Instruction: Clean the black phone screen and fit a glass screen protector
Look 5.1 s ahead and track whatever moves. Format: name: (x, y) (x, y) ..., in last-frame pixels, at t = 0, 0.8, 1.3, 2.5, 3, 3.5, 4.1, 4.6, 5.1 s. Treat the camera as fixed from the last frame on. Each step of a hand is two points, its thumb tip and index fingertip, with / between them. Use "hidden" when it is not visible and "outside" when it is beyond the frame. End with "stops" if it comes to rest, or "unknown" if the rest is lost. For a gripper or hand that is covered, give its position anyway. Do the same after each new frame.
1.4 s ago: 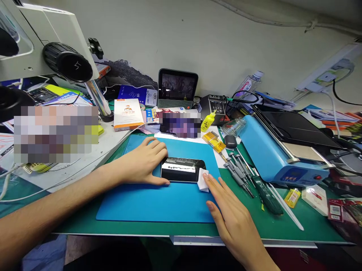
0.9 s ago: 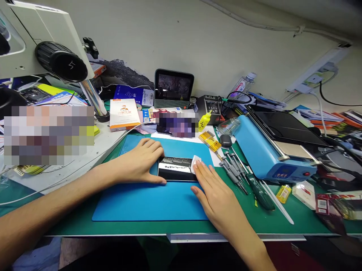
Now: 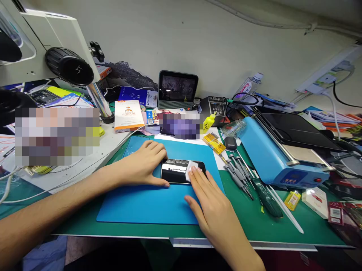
white cleaning cloth: (191, 169) (179, 162) (175, 173) (162, 164) (170, 168) (178, 174) (185, 176) (189, 176) (194, 184)
left hand: (170, 185)/(167, 161) (170, 184)/(165, 161) (170, 186)/(165, 161) (150, 135)/(153, 147) (156, 139)/(156, 150) (159, 142)/(158, 150) (162, 147)/(160, 152) (164, 151)/(161, 155) (164, 152)/(161, 156)
right hand: (187, 195)/(187, 170) (173, 189)/(175, 166) (168, 197)/(168, 172) (153, 193)/(158, 167) (159, 198)/(165, 170) (170, 198)/(174, 173) (178, 199)/(179, 175) (184, 198)/(184, 177) (195, 189)/(190, 181)

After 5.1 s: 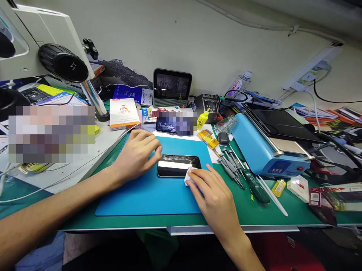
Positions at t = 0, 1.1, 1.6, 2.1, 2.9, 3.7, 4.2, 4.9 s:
white cleaning cloth: (189, 176) (196, 169) (198, 172) (185, 202) (186, 195) (183, 196) (186, 190) (201, 175)
left hand: (160, 147)/(158, 151) (170, 178)/(169, 159) (171, 179)/(168, 157) (182, 212)/(180, 189) (184, 178)/(176, 191) (184, 211)/(183, 202) (185, 209)/(189, 196) (173, 177)/(172, 146)
right hand: (191, 181)/(185, 174) (197, 177)/(193, 165) (200, 179)/(194, 169) (180, 189)/(185, 203) (195, 196)/(200, 204) (193, 196)/(179, 187) (198, 188)/(188, 190) (198, 191)/(191, 179)

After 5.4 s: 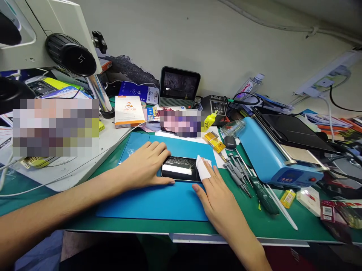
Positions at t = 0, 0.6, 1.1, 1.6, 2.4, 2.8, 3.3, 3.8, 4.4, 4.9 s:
white cleaning cloth: (203, 167) (201, 177) (198, 179) (196, 180) (185, 160) (183, 162) (179, 160) (168, 161) (164, 172) (162, 177)
left hand: (174, 182)/(168, 158) (175, 182)/(167, 159) (175, 182)/(167, 159) (175, 182)/(167, 159) (175, 179)/(166, 159) (174, 182)/(167, 159) (168, 146)/(173, 145) (166, 147)/(171, 140) (161, 142)/(170, 138) (163, 142)/(167, 144)
right hand: (193, 186)/(198, 161) (191, 199)/(198, 169) (186, 201)/(194, 169) (183, 202)/(191, 170) (172, 178)/(176, 157) (173, 181)/(174, 164) (163, 184)/(172, 156) (151, 186)/(164, 157) (146, 203)/(160, 168) (150, 205)/(163, 172)

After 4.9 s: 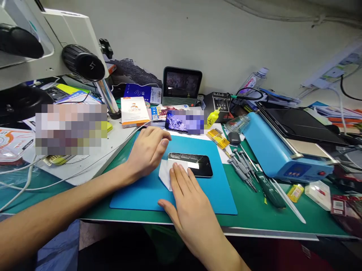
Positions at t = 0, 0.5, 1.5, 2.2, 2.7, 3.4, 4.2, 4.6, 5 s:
white cleaning cloth: (167, 172) (180, 171) (191, 172) (198, 159) (201, 160) (233, 146) stops
glass screen protector: (137, 145) (137, 145) (137, 145) (143, 149) (146, 151) (154, 158) (213, 206) (212, 205) (206, 194)
left hand: (167, 139)/(171, 141) (168, 141)/(165, 149) (177, 156)/(173, 158) (172, 148)/(172, 144) (156, 168)/(139, 148) (144, 173)/(144, 152) (175, 204)/(191, 214) (172, 200)/(191, 214) (180, 205)/(197, 204)
right hand: (158, 197)/(168, 167) (167, 197)/(175, 169) (176, 198)/(185, 166) (193, 178)/(194, 156) (203, 177)/(197, 165) (233, 151)/(236, 135) (236, 175)/(209, 194) (231, 179)/(209, 192) (230, 188)/(210, 181)

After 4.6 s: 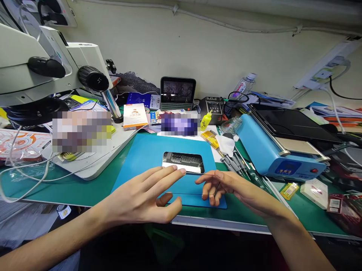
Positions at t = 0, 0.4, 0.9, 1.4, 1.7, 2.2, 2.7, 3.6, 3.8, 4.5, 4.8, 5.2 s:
glass screen protector: (189, 187) (185, 177) (190, 181) (188, 186) (189, 184) (186, 186) (190, 166) (183, 157) stops
left hand: (163, 190)/(177, 199) (169, 194)/(181, 189) (178, 209)/(189, 189) (188, 215)/(206, 207) (180, 202)/(188, 202) (189, 199)/(197, 203) (170, 181)/(172, 144) (168, 168)/(169, 151) (168, 169)/(169, 151) (169, 171)/(169, 152) stops
right hand: (211, 169)/(197, 184) (211, 177)/(197, 174) (212, 203)/(215, 160) (206, 207)/(209, 163) (208, 206)/(212, 162) (202, 206)/(206, 163) (207, 181)/(209, 150) (199, 166)/(197, 145) (200, 167)/(197, 145) stops

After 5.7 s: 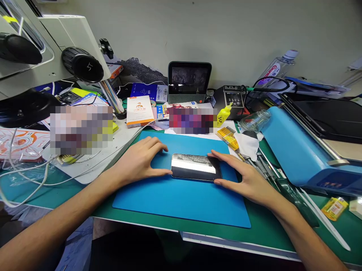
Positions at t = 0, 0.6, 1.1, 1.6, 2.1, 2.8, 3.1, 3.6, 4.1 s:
glass screen protector: (196, 166) (196, 168) (195, 175) stops
left hand: (172, 172)/(167, 153) (176, 178)/(175, 155) (173, 186)/(173, 161) (170, 187)/(172, 160) (166, 162)/(166, 163) (166, 163)/(167, 163) (166, 164)/(170, 163) (171, 187)/(170, 161) (173, 187)/(171, 161)
right hand: (216, 179)/(211, 150) (215, 180)/(211, 150) (215, 187)/(210, 156) stops

